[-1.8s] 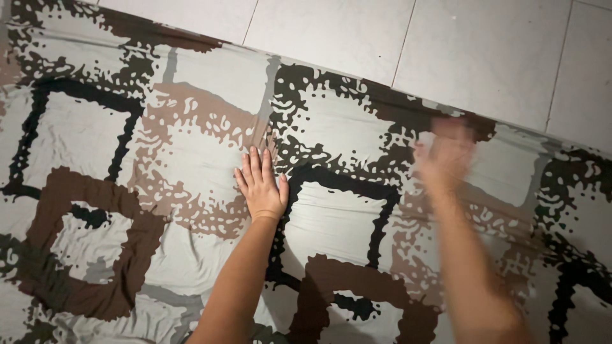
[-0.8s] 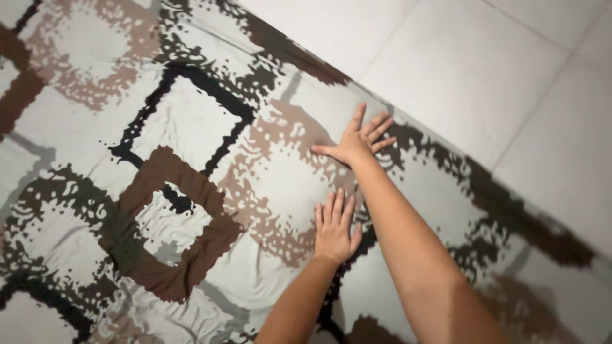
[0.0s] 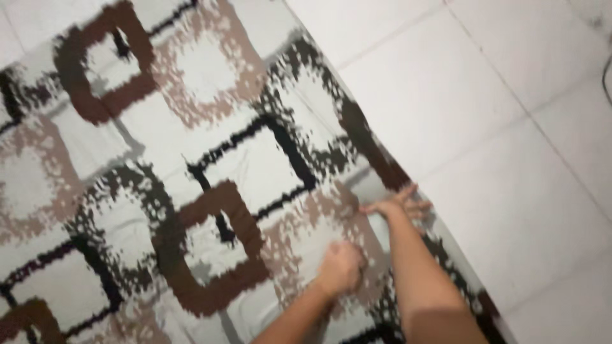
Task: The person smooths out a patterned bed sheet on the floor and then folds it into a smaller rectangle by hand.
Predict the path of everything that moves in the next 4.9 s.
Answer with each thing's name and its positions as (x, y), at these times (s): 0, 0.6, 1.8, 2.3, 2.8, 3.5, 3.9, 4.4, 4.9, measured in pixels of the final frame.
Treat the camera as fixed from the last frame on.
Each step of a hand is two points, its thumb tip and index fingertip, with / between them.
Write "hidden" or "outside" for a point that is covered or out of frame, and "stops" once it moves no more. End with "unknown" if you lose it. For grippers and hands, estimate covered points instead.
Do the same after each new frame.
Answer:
left hand: (357, 264)/(358, 255) (317, 149)/(289, 97) (307, 127)/(296, 107) (307, 133)/(296, 107) (299, 132)/(291, 107) (332, 214)/(307, 229) (367, 275)/(341, 295) outside outside
right hand: (361, 207)/(422, 185) (368, 217)/(423, 191) (284, 77)/(296, 44) (283, 77)/(296, 46) (281, 75)/(296, 43) (280, 65)/(290, 38) (301, 185)/(290, 171) (379, 278)/(343, 282) outside

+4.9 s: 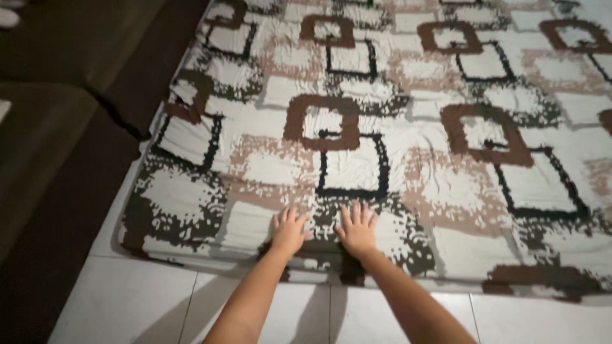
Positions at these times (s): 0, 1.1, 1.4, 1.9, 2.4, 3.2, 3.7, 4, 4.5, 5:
left hand: (309, 234)/(307, 218) (300, 234)/(297, 233) (300, 243)/(298, 241) (254, 228)/(255, 224) (238, 230)/(242, 222) (228, 221)/(231, 220) (247, 234)/(252, 232) (247, 226)/(250, 223) (250, 232)/(252, 231) (280, 237)/(283, 237)
right hand: (337, 227)/(345, 207) (324, 241)/(320, 242) (324, 249)/(321, 249) (317, 244)/(318, 235) (264, 233)/(263, 232) (268, 232)/(264, 230) (267, 246)/(262, 240) (312, 228)/(307, 225) (313, 242)/(306, 230) (310, 248)/(309, 234)

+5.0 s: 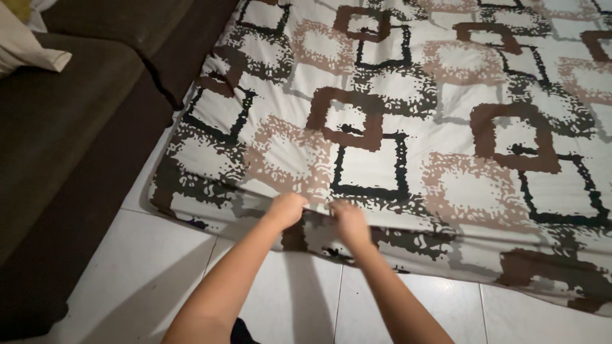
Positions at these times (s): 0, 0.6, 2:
patterned bed sheet: (409, 120) (408, 126) (427, 129)
left hand: (301, 206)/(304, 207) (301, 203)/(306, 204) (420, 230)/(425, 230)
right hand: (330, 219)/(330, 207) (370, 220)/(362, 207) (468, 239)/(463, 234)

